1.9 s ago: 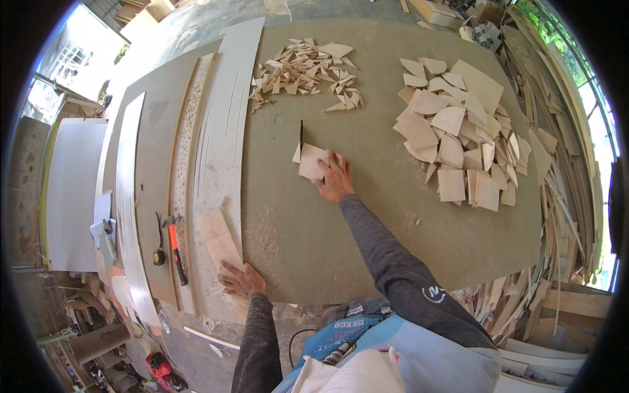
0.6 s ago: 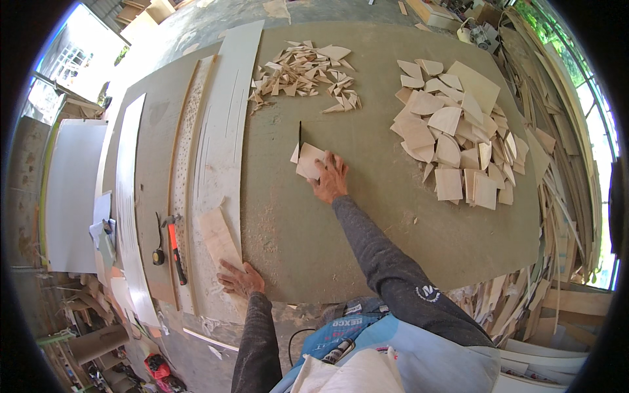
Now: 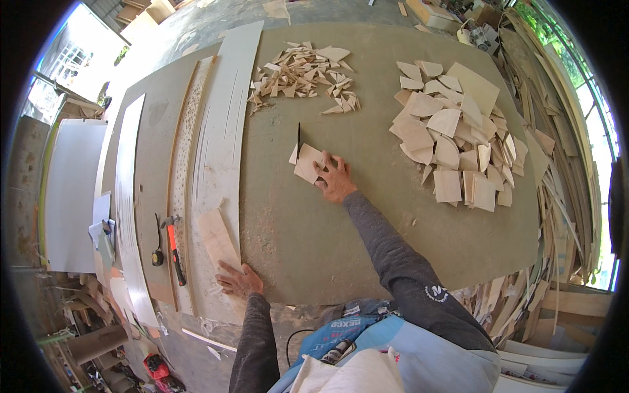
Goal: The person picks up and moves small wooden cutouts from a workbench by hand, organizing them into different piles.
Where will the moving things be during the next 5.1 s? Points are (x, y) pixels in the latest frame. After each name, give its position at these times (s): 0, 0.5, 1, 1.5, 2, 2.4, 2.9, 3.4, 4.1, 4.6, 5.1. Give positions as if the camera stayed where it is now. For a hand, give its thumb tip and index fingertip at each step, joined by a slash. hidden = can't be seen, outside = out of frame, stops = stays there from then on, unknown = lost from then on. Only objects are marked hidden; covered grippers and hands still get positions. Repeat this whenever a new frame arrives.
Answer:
plywood piece cut to a quarter circle: (310, 163) (309, 163) (309, 161) (307, 159) (307, 158) (307, 154) (310, 143) (311, 160) (311, 156) (310, 159) (311, 161)
right hand: (317, 185)/(316, 165) (315, 183)/(314, 166) (314, 182)/(313, 165) (313, 180)/(312, 163) (312, 177)/(312, 160) (312, 174)/(312, 156) (313, 161)/(315, 147) (314, 177)/(313, 163) (312, 173)/(311, 160) (315, 175)/(312, 164) (313, 179)/(312, 165)

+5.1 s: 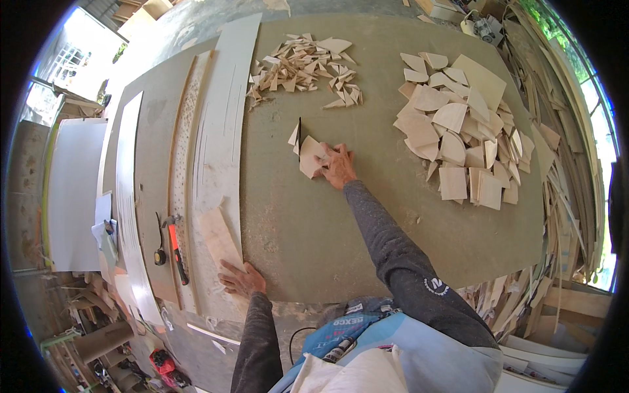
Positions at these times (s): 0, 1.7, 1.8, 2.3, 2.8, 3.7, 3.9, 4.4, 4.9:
right hand: (315, 174)/(314, 160) (317, 164)/(314, 153) stops

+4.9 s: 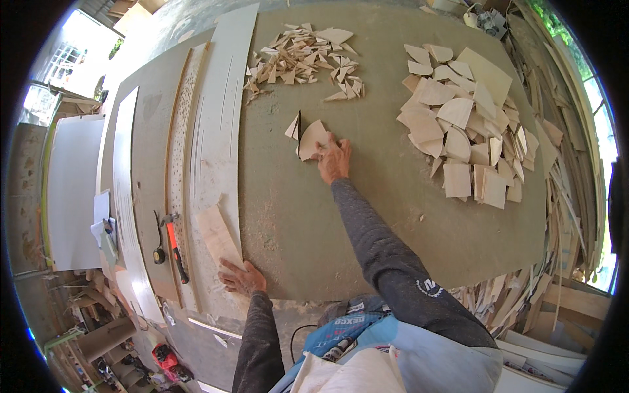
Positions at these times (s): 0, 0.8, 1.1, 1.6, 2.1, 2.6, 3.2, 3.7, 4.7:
plywood piece cut to a quarter circle: (313, 140) (315, 137) (314, 141) (314, 137) (315, 140) (314, 138) (315, 141) (314, 139) (358, 120)
rectangular wooden plank: (221, 244) (221, 244) (221, 244) (221, 244) (221, 244) (221, 244) (221, 244) (221, 243) (257, 253)
left hand: (245, 263)/(220, 260) (246, 262)/(220, 259) (246, 263)/(220, 259) (246, 263)/(220, 259) (246, 263)/(220, 259) (247, 263)/(220, 259) (246, 263)/(220, 260) (246, 262)/(220, 258) (271, 273)/(249, 258)
right hand: (318, 156)/(315, 147) (316, 152)/(315, 145) (319, 156)/(318, 147) (314, 153)/(314, 146) (316, 156)/(317, 148) (315, 154)/(316, 144) (315, 155)/(318, 148) (318, 151)/(322, 139) (356, 132)/(361, 127)

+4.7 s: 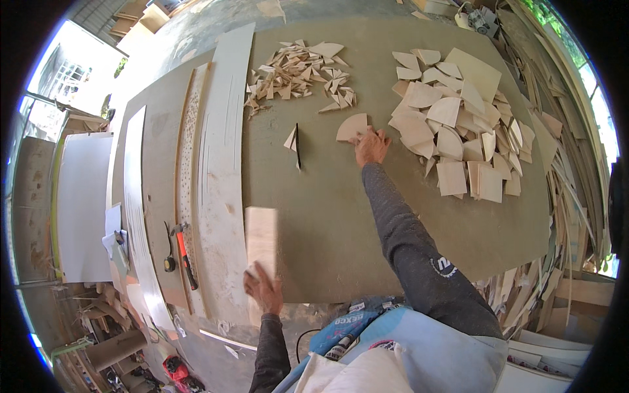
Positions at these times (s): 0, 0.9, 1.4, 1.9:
rectangular wooden plank: (261, 257) (266, 233) (260, 190) (235, 114)
left hand: (277, 278)/(254, 263) (280, 246)/(258, 228) (274, 205)/(257, 182) (248, 121)/(233, 110)
right hand: (353, 140)/(357, 135) (361, 153)/(364, 137) stops

